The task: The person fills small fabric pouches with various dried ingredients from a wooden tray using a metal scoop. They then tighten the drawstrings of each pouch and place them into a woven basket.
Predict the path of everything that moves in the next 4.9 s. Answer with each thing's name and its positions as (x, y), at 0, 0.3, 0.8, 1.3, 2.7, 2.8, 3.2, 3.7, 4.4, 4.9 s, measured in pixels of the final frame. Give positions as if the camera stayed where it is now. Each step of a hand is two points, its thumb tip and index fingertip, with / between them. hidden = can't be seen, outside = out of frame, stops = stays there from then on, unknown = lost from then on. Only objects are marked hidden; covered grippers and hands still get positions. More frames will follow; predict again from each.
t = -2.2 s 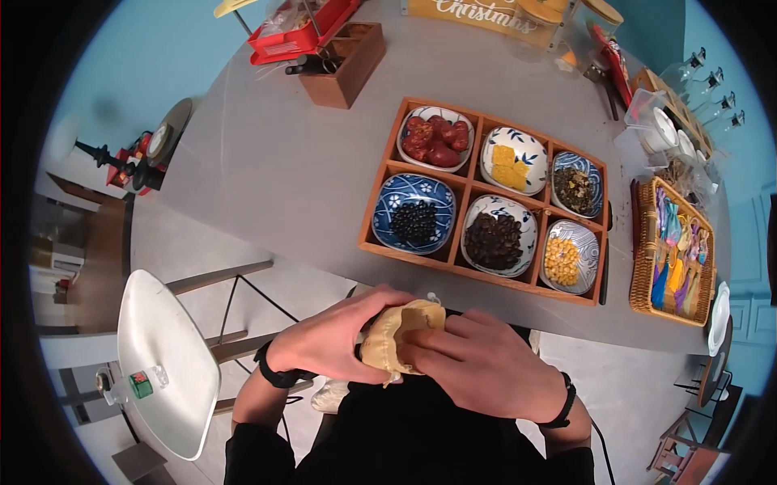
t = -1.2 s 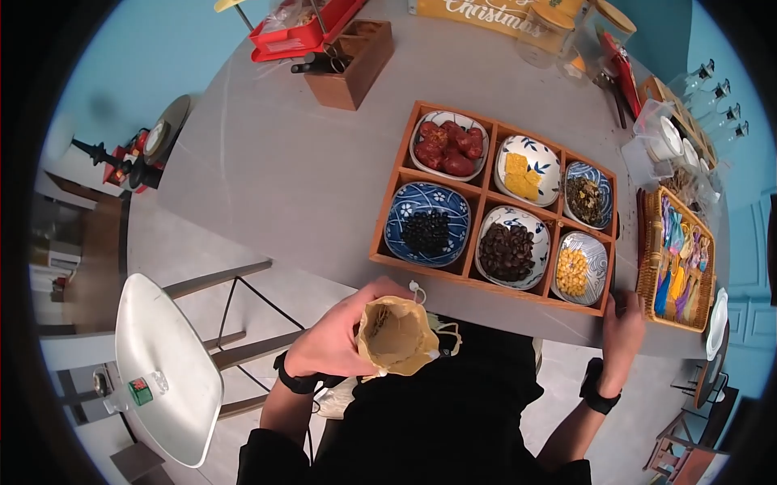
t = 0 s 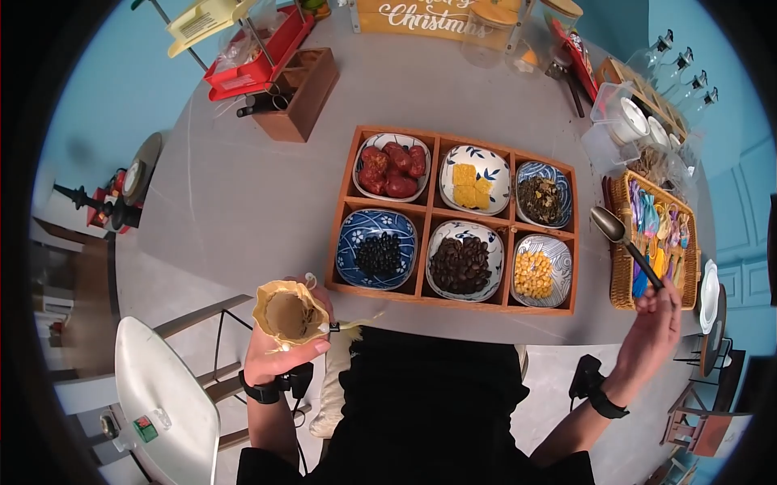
yellow drawstring pouch with tassel: (290, 314) (301, 317) (319, 319) (355, 338) (351, 377) (358, 374) (355, 384) (374, 388) (392, 369) (383, 349)
metal scoop with black handle: (625, 242) (591, 249) hidden hidden hidden hidden (583, 264) stops
dried red date: (401, 187) (401, 187) (401, 187) (391, 179) (342, 367) (351, 366) hidden hidden hidden hidden
dried red date: hidden hidden hidden hidden (365, 177) (327, 328) hidden hidden hidden hidden
left hand: (326, 351)/(311, 287) (331, 351)/(312, 286) (344, 356)/(332, 299) (362, 365)/(346, 305) (362, 411)/(349, 341) (365, 406)/(356, 338) (384, 409)/(379, 341) (357, 429)/(407, 364) (406, 389)/(412, 343) (364, 362)/(373, 332)
right hand: (666, 296)/(664, 280) (611, 282)/(609, 280) (520, 232)/(519, 215) (393, 202)/(395, 181) (395, 203)/(378, 180) (365, 321)/(338, 294) (382, 396)/(386, 392) (400, 389)/(383, 356) (420, 373)/(421, 359) (416, 357)/(421, 353)

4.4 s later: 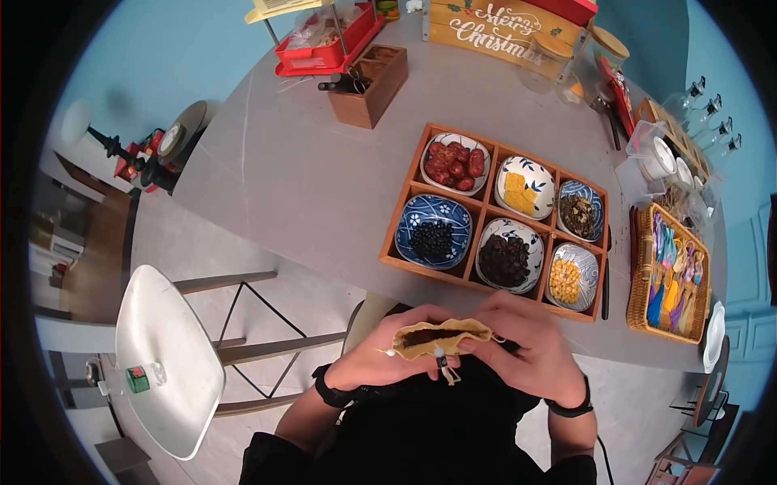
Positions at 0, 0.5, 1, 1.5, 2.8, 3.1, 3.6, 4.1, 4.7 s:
yellow drawstring pouch with tassel: (439, 338) (436, 319) (444, 309) (447, 291) (489, 313) (549, 338) (670, 313) (656, 292) (656, 292)
left hand: (447, 361)/(458, 320) (414, 329)/(426, 303) (399, 288)/(414, 274) (358, 259)/(370, 255) (474, 252)/(490, 270) (476, 299)/(483, 290) (366, 211)/(375, 207) (372, 208)/(385, 209) (372, 208)/(387, 215)
right hand: (472, 339)/(475, 326) (467, 327)/(471, 324) (475, 317)/(476, 314) (532, 317)/(534, 282) (490, 329)/(500, 298) (551, 349)/(564, 331) (673, 310)/(675, 315) (657, 313)/(653, 311) (620, 313)/(618, 307)

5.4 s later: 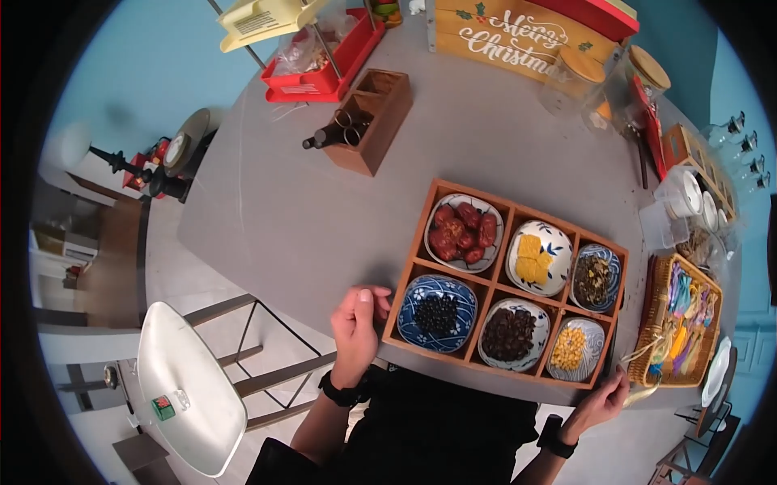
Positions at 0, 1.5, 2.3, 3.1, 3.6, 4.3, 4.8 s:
yellow drawstring pouch with tassel: (660, 346) (660, 346) (660, 346) (667, 342) (581, 411) (527, 413) (513, 434)
left hand: (362, 290)/(384, 295) (377, 265)/(384, 239) (428, 289)/(423, 243) (428, 289)/(426, 252) (524, 414)/(535, 353) (510, 418)/(542, 397) (517, 441)/(538, 423)
right hand: (620, 375)/(617, 367) (614, 367)/(615, 356) (600, 375)/(608, 362) (658, 350)/(670, 350) (570, 423)/(594, 394) (539, 416)/(560, 382) (518, 438)/(519, 425)

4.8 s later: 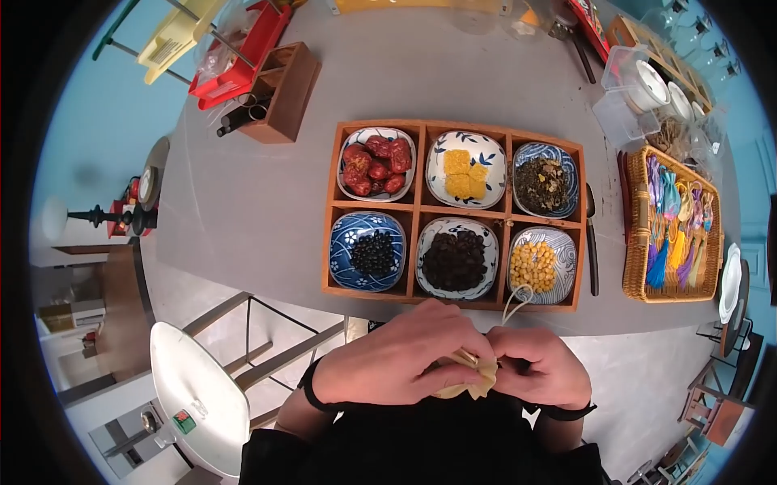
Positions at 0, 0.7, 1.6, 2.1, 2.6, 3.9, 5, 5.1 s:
yellow drawstring pouch with tassel: (466, 376) (485, 303) (492, 293) (419, 292) (374, 287) (343, 296) (301, 282) (293, 283)
dried red date: hidden hidden hidden hidden (409, 291) (388, 186) stops
left hand: (470, 384)/(487, 359) (456, 312)/(445, 300) (444, 306)/(441, 267) (371, 254)/(396, 269) (327, 256)/(358, 264) (304, 262)/(333, 273) (250, 263)/(282, 256) (243, 276)/(271, 265)
right hand: (481, 381)/(478, 364) (487, 338)/(498, 333) (496, 344)/(511, 291) (443, 314)/(440, 278) (405, 310)/(397, 275) (355, 318)/(348, 298) (287, 320)/(302, 247) (302, 302)/(315, 274)

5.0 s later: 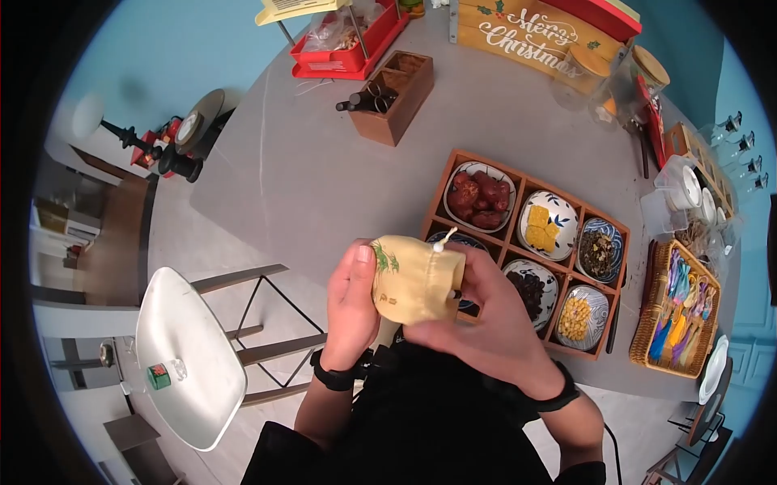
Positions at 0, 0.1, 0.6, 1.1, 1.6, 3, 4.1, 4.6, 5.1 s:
yellow drawstring pouch with tassel: (415, 279) (400, 277) (306, 204) (341, 187) (336, 197) stops
beige floral drawstring pouch: hidden hidden hidden hidden (709, 303) (568, 353) (557, 356) (562, 339) (563, 327)
left hand: (358, 245)/(387, 249) (345, 255)/(372, 254) (284, 213)/(296, 207) (370, 233)/(349, 185) (378, 239)/(362, 193) (507, 359)/(521, 344) (509, 314)/(511, 325) (500, 353)/(504, 329) (496, 316)/(491, 313)
right hand: (424, 309)/(444, 248) (424, 296)/(433, 275) (515, 293)/(522, 250) (687, 351)/(683, 342) (709, 321)/(706, 318) (507, 386)/(533, 348) (526, 383)/(529, 381) (517, 364)/(523, 355) (537, 347)/(548, 337)

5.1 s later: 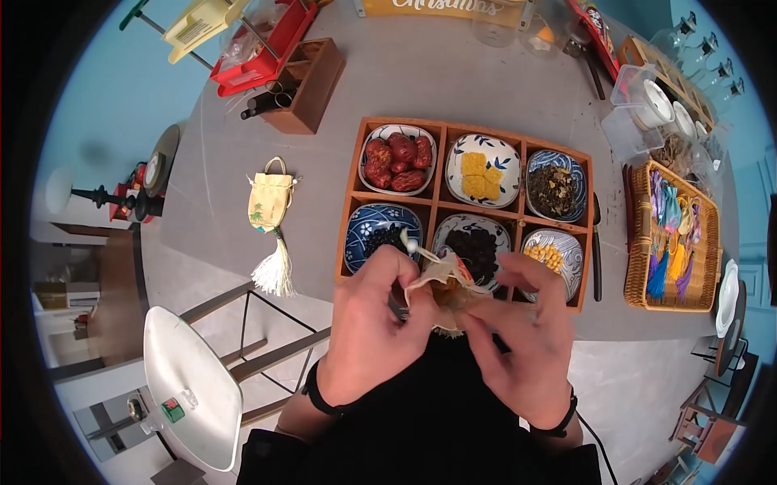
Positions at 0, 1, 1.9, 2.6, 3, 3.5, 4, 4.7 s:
beige floral drawstring pouch: (444, 295) (414, 307) (408, 321) (384, 305) (377, 299) (401, 307) (405, 301) (405, 290)
yellow square cracker: hidden hidden hidden (497, 193) (477, 176) stops
left hand: (421, 286)/(411, 284) (387, 259)/(419, 266) (390, 267)/(417, 265) (372, 275)/(388, 261) (393, 291)/(378, 256) (377, 257)/(409, 257) (382, 258)/(412, 255) (385, 253)/(406, 241)
right hand: (476, 316)/(484, 302) (448, 333)/(441, 289) (428, 331)/(432, 310) (489, 226)/(481, 193) (466, 227)/(464, 178) (414, 319)/(411, 297) (438, 322)/(438, 299) (447, 310)/(444, 287)

